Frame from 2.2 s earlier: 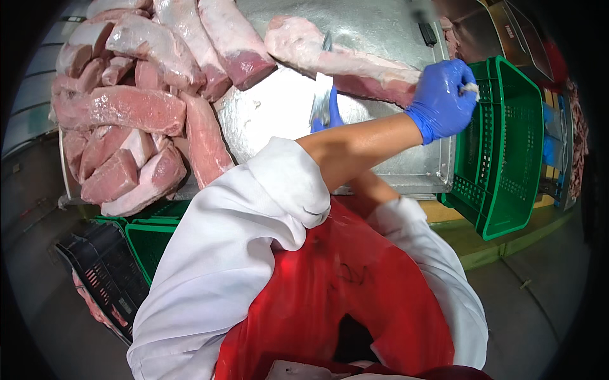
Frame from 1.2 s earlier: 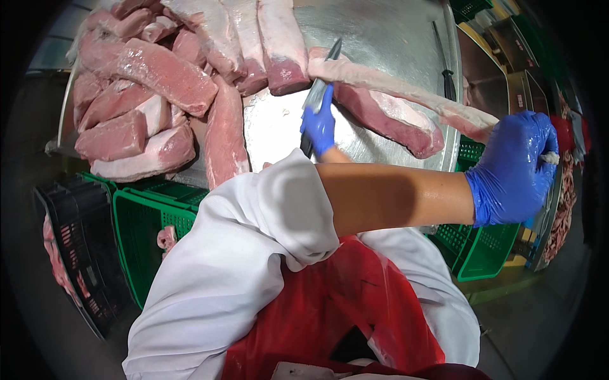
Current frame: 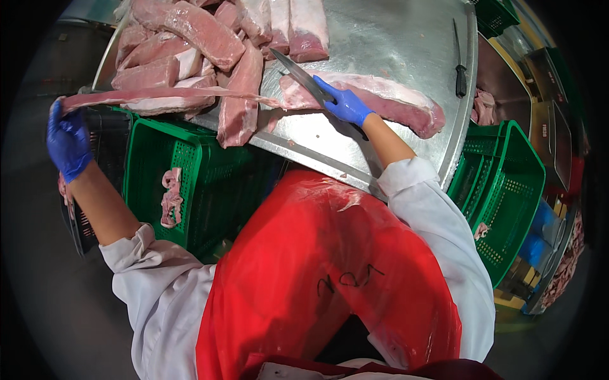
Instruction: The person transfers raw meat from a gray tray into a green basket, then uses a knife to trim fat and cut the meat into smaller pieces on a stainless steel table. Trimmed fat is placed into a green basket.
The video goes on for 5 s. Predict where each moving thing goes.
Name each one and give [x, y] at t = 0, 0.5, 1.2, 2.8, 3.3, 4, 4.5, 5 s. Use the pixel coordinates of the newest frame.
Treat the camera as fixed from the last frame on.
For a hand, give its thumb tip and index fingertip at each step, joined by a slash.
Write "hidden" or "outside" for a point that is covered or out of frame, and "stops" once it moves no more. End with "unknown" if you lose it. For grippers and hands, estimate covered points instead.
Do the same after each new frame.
large black-handled knife: [314, 87] [296, 93] [312, 116] [369, 109] [425, 99] [396, 188] [414, 93] [400, 100]
long strip of fat and meat: [171, 94] [179, 102] [170, 108] [72, 161] hidden hidden hidden hidden
left hand: [58, 109]/[61, 100] [72, 107]/[76, 97] [61, 113]/[56, 100] [17, 237]/[15, 232] [247, 124]/[244, 99] [349, 104]/[345, 91] [391, 80]/[381, 78] [389, 75]/[382, 75]
right hand: [327, 100]/[314, 76] [321, 110]/[302, 91] [338, 125]/[312, 109] [380, 135]/[378, 103] [421, 111]/[435, 90] [399, 199]/[414, 175] [412, 94]/[426, 77] [392, 117]/[400, 89]

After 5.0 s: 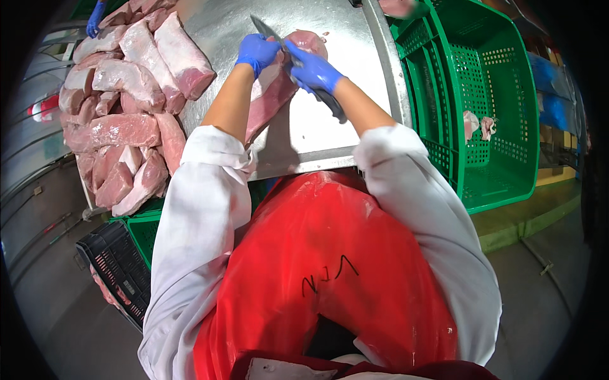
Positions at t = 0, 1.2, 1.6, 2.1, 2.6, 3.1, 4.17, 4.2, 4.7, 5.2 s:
large black-handled knife: [293, 62] [283, 133] [269, 138] [236, 114] [235, 152] [218, 157] [305, 44] [302, 43] [311, 36] [362, 57]
pork loin: [273, 85] [247, 104] [247, 104] [247, 104] [247, 104] [247, 104] [244, 101] [244, 102] [260, 105] [294, 87]
thin strip of fat: hidden [244, 55] [235, 66] [223, 71] [176, 107] [111, 161] [482, 123] stops
left hand: [271, 46]/[267, 51] [218, 29]/[223, 35] [192, 31]/[197, 37] [154, 42]/[154, 48] [77, 105]/[77, 105] [40, 181]/[41, 167] [244, 120]/[225, 98] [238, 128]/[218, 108] [232, 114]/[223, 107] [300, 52]/[291, 53]
right hand: [298, 83]/[286, 51] [281, 131]/[272, 101] [271, 138]/[260, 109] [244, 130]/[236, 102] [246, 160]/[232, 135] [226, 164]/[209, 143] [306, 58]/[310, 27] [304, 57]/[306, 26] [315, 51]/[313, 23] [352, 71]/[372, 40]

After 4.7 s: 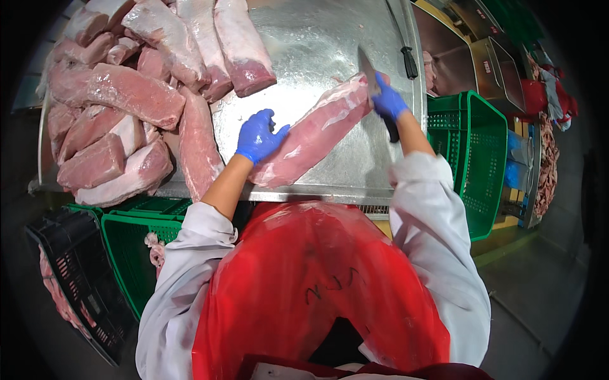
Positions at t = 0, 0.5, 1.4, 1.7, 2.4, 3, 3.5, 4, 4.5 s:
large black-handled knife: [375, 87] [415, 125] [359, 145] [354, 191] [336, 99] [321, 151] [268, 167] [281, 216] [306, 128]
pork loin: [317, 130] [340, 123] [305, 132] [305, 132] [305, 132] [305, 132] [305, 132] [305, 132] [291, 137]
ragged pink meat strip: hidden hidden [332, 89] [295, 85] [321, 96] [319, 121] [255, 148] [88, 252] [173, 285]
left hand: [288, 128]/[271, 116] [359, 96]/[346, 92] [345, 83]/[342, 87] [292, 72]/[291, 73] [320, 83]/[321, 76] [352, 97]/[361, 84] [236, 33]/[239, 11] unknown
right hand: [375, 102]/[379, 77] [406, 133]/[424, 114] [360, 142]/[359, 115] [361, 192]/[359, 159] [335, 107]/[340, 83] [320, 153]/[322, 126] [278, 175]/[262, 149] [302, 214]/[272, 203] [317, 143]/[309, 116]

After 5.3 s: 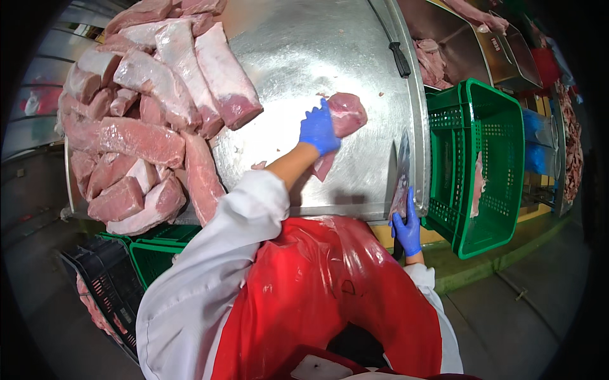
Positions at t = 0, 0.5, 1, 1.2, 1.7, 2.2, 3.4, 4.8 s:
large black-handled knife: [401, 193] [418, 170] [406, 157] [412, 161] [355, 96] [332, 105] [324, 203] [454, 147]
fat-capped pork loin: [226, 76] [226, 76] [276, 59] [298, 42] [291, 109] [297, 128] [303, 123] [279, 103]
narrow pork edge trimming: hidden hidden hidden hidden hidden hidden [321, 124] [370, 82]
left hand: [340, 142]/[324, 104] [307, 32]/[279, 20] [273, 76]/[265, 57] [269, 59]/[268, 30] [296, 87]/[284, 62] [306, 98]/[307, 71] [316, 103]/[314, 78] [372, 101]/[368, 88]
right hand: [396, 216]/[411, 190] [407, 204]/[423, 178] [397, 189]/[413, 163] [399, 188]/[420, 164] [352, 110]/[362, 86] [329, 103]/[331, 77] [326, 219]/[331, 190] [443, 154]/[466, 136]

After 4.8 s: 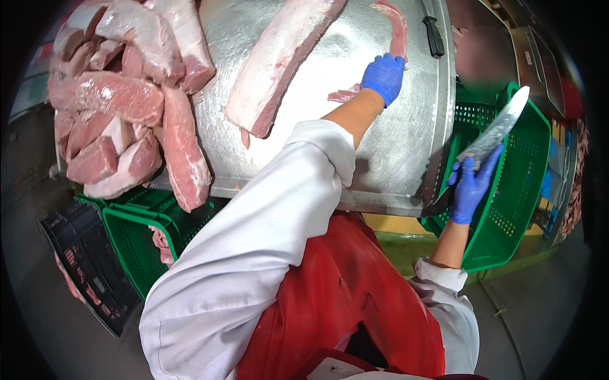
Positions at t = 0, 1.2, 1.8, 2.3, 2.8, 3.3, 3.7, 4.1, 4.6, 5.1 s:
large black-handled knife: [479, 152] [394, 16] [417, 112] [374, 47] [335, 48] [308, 96] [308, 103] [287, 78] [246, 126] [228, 101]
fat-capped pork loin: [281, 57] [279, 51] [290, 59] [267, 63] [264, 66] [256, 69] [263, 65] stops
narrow pork edge trimming: [395, 52] hidden [487, 195] [487, 195] [487, 195] [487, 195] hidden hidden hidden hidden
wide strip of pork fat: hidden hidden hidden hidden hidden [314, 21] [326, 54] [333, 54] [325, 56] [331, 54]
left hand: [393, 74]/[391, 59] [252, 93]/[256, 62] [350, 33]/[345, 25] [311, 30]/[299, 22] [324, 29]/[311, 26] [322, 15]/[318, 15] [369, 42]/[365, 38] [389, 44]/[388, 37] [420, 32]/[416, 23] [489, 73]/[485, 56]
right hand: [466, 156]/[495, 143] [386, 28]/[406, 7] [404, 125]/[431, 108] [365, 62]/[388, 35] [339, 69]/[341, 35] [306, 100]/[312, 67] [305, 117]/[307, 104] [282, 89]/[291, 69] [245, 144]/[252, 106] [214, 113]/[224, 93]

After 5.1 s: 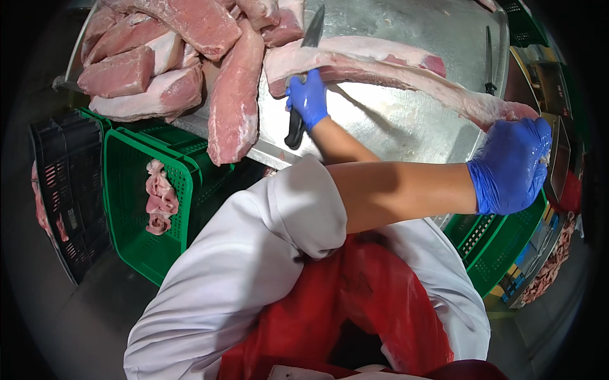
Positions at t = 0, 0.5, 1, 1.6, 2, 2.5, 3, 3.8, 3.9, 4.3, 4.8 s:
large black-handled knife: [304, 74] [279, 106] [344, 161] [372, 125] [453, 182] [406, 92] [481, 199] [414, 100] [413, 100] [437, 163] [426, 70]
wide strip of pork fat: [419, 82] [436, 90] [527, 128] [419, 142] [416, 139] [416, 139] [399, 139] [496, 239] stops
small lean meat scrap: hidden hidden hidden [363, 132] [139, 115] [172, 204] hidden hidden hidden hidden hidden
left hand: [543, 165]/[546, 156] [573, 242]/[576, 228] unknown
right hand: [287, 80]/[300, 65] [269, 117]/[289, 88] [354, 177]/[346, 137] [379, 149]/[378, 120] [439, 188]/[438, 188] [396, 97]/[396, 95] [466, 199]/[467, 196] [407, 103]/[431, 90] [402, 108]/[427, 95] [421, 174]/[443, 159] [419, 77]/[438, 64]

